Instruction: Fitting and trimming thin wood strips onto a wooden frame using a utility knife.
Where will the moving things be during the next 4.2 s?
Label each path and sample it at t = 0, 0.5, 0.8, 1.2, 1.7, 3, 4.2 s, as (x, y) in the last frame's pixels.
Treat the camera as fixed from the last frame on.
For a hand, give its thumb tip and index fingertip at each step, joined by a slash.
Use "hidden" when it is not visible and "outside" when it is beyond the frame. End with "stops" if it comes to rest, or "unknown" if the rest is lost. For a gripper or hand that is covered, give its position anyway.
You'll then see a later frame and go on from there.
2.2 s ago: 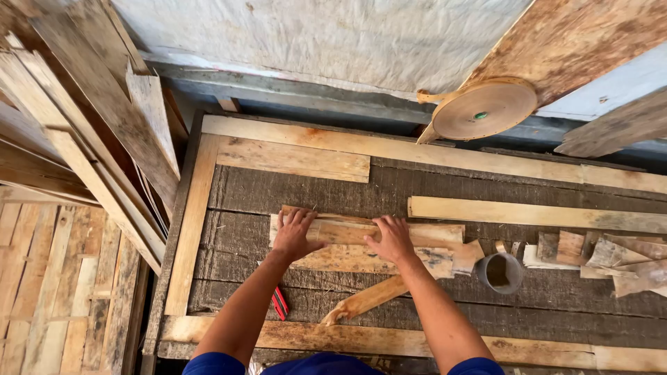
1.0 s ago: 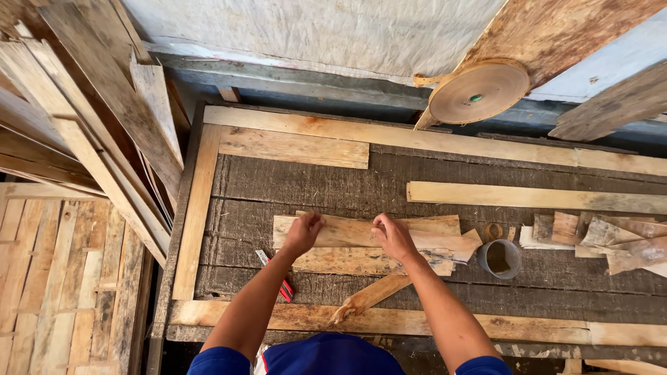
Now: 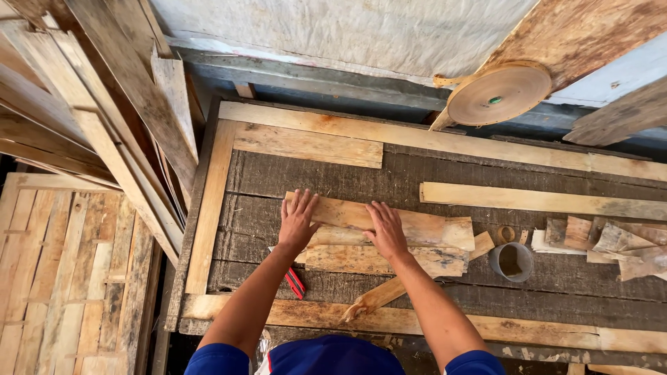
thin orange-tan wood strip: (365, 219) (334, 197) (318, 178) (309, 174) (306, 177) (315, 172) (297, 163)
red utility knife: (293, 280) (293, 280) (293, 280) (293, 280) (293, 280) (361, 188) (348, 194)
left hand: (322, 224)/(317, 194) (305, 211)/(308, 185) (285, 191)/(293, 171) (280, 190)/(286, 172) (258, 219)/(260, 209) (295, 187)/(292, 174) (281, 166)/(278, 166)
right hand: (363, 234)/(370, 204) (335, 214)/(339, 186) (320, 195)/(323, 167) (311, 191)/(314, 165) (288, 237)/(287, 228) (350, 190)/(359, 191) (342, 192)/(347, 191)

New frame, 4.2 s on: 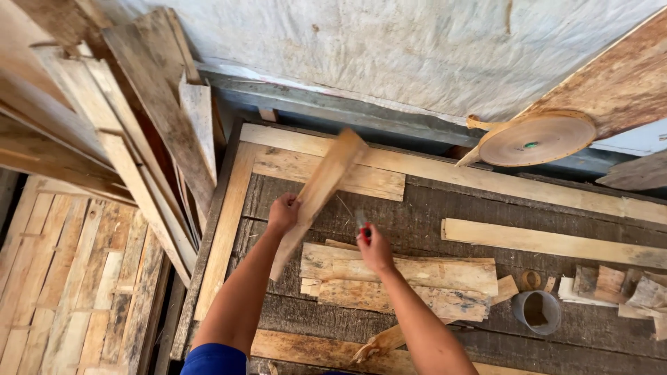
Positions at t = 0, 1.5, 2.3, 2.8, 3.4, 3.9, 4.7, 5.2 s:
thin orange-tan wood strip: (317, 198) (291, 206) (318, 224) (315, 225) (300, 214) (302, 218) stops
red utility knife: (365, 228) (339, 227) (380, 217) (362, 214) (283, 191) (275, 188) stops
left hand: (300, 200)/(297, 200) (283, 218)/(279, 218) (295, 234)/(290, 214) (308, 235)/(292, 210) (284, 214)/(269, 197) stops
right hand: (362, 233)/(367, 231) (330, 238)/(332, 231) (372, 225)/(375, 218) (351, 225)/(361, 222) (289, 198)/(279, 183) (281, 192)/(267, 179) stops

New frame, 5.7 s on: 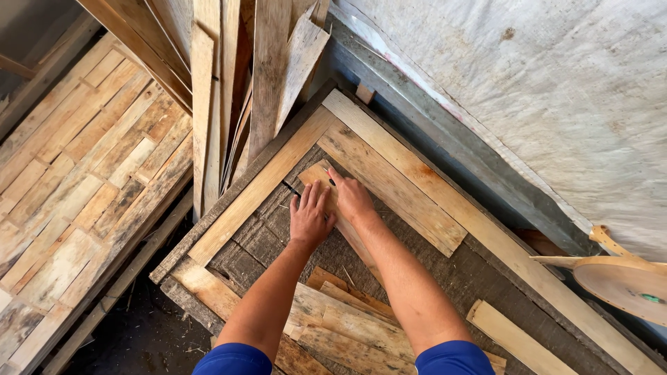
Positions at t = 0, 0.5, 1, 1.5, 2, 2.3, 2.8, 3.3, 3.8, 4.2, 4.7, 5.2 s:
red utility knife: (333, 181) (336, 186) (341, 193) (348, 201) (357, 214) (365, 227) (369, 219) (369, 225) (373, 233) (384, 253) (388, 256) (392, 263)
left hand: (334, 215)/(327, 186) (334, 213)/(326, 185) (332, 212)/(325, 185) (332, 211)/(325, 185) (332, 211)/(325, 185) (332, 211)/(325, 185) (348, 220)/(343, 193) (347, 224)/(344, 193) (347, 223)/(344, 193) (348, 223)/(344, 194) (370, 256)/(366, 218) (370, 256)/(367, 219)
right hand: (345, 190)/(332, 167) (344, 196)/(336, 170) (354, 200)/(339, 177) (362, 210)/(346, 189) (368, 219)/(355, 200) (375, 233)/(365, 214) (382, 229)/(365, 206) (381, 230)/(365, 210) (386, 240)/(371, 219) (397, 261)/(385, 243) (399, 265)/(385, 242) (403, 272)/(391, 250)

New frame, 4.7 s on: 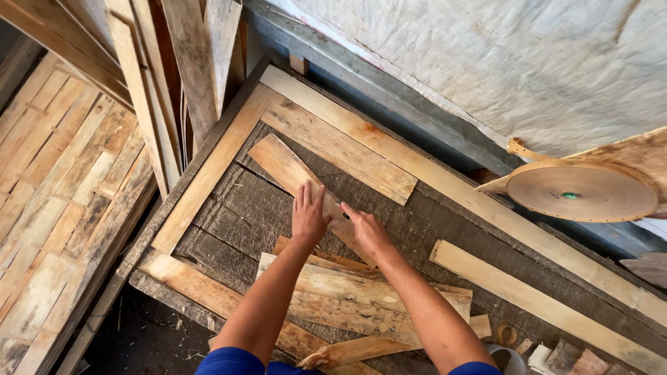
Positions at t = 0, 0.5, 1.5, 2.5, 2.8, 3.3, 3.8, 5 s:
red utility knife: (347, 215) (353, 221) (365, 232) (385, 249) (387, 250) (398, 259) (410, 267) (431, 265)
left hand: (331, 218)/(321, 183) (333, 219)/(323, 184) (350, 229)/(339, 197) (350, 231)/(350, 204) (363, 245)/(356, 212) (366, 246)/(355, 211) (366, 245)/(358, 212) (331, 234)/(336, 220)
right hand: (360, 221)/(342, 202) (365, 228)/(351, 209) (379, 240)/(364, 220) (397, 258)/(385, 239) (398, 259)/(386, 241) (421, 275)/(399, 253) (426, 280)/(410, 260) (347, 230)/(358, 213)

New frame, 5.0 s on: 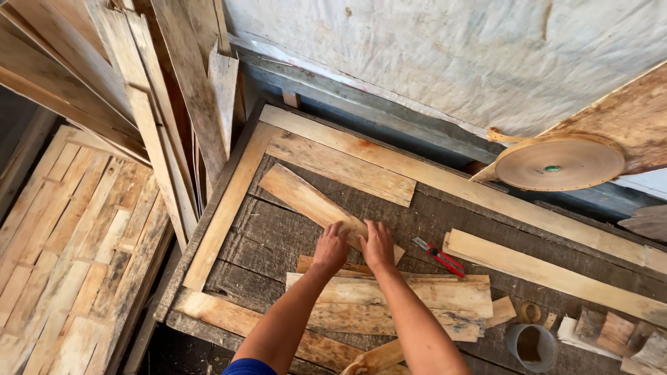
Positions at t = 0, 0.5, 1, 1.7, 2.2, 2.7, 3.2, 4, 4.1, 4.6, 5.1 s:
thin orange-tan wood strip: (330, 215) (330, 214) (334, 200) (327, 212) (325, 218) (319, 216) stops
red utility knife: (442, 258) (442, 258) (442, 258) (442, 258) (446, 264) (385, 223) (319, 190) (298, 183) (290, 180) (284, 174) (284, 173)
left hand: (345, 243)/(348, 230) (333, 217)/(317, 223) (338, 201)/(340, 201) (329, 213)/(330, 210) (325, 226)/(325, 238) (301, 215)/(296, 213) (282, 201)/(270, 185) (288, 198)/(277, 180) stops
right hand: (360, 237)/(367, 220) (363, 227)/(364, 228) (365, 222)/(360, 225) (395, 233)/(395, 231) (435, 259)/(435, 240) (389, 234)/(394, 223) (318, 198)/(322, 188) (303, 193)/(302, 179) (295, 189)/(293, 175) (294, 180)/(286, 167) (293, 181)/(286, 168)

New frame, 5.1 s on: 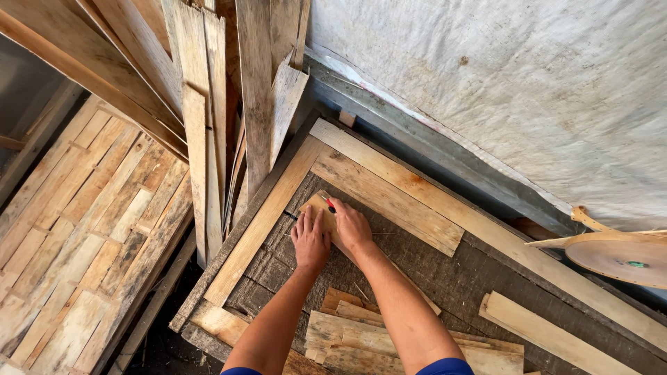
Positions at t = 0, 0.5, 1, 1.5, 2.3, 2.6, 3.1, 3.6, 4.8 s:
red utility knife: (330, 205) (330, 206) (330, 205) (327, 203) (346, 222) (366, 243) (379, 252) (401, 280) (420, 297)
left hand: (328, 230)/(320, 210) (328, 229)/(320, 209) (328, 229)/(321, 209) (327, 229)/(319, 209) (329, 229)/(319, 207) (329, 231)/(319, 209) (363, 255)/(351, 224) (369, 266)/(351, 232) (394, 287)/(385, 254)
right hand: (338, 214)/(333, 199) (338, 214)/(333, 198) (338, 214)/(333, 197) (336, 209)/(330, 196) (358, 226)/(347, 212) (376, 248)/(363, 235) (386, 260)/(375, 246) (415, 284)/(398, 267) (434, 303)/(417, 284)

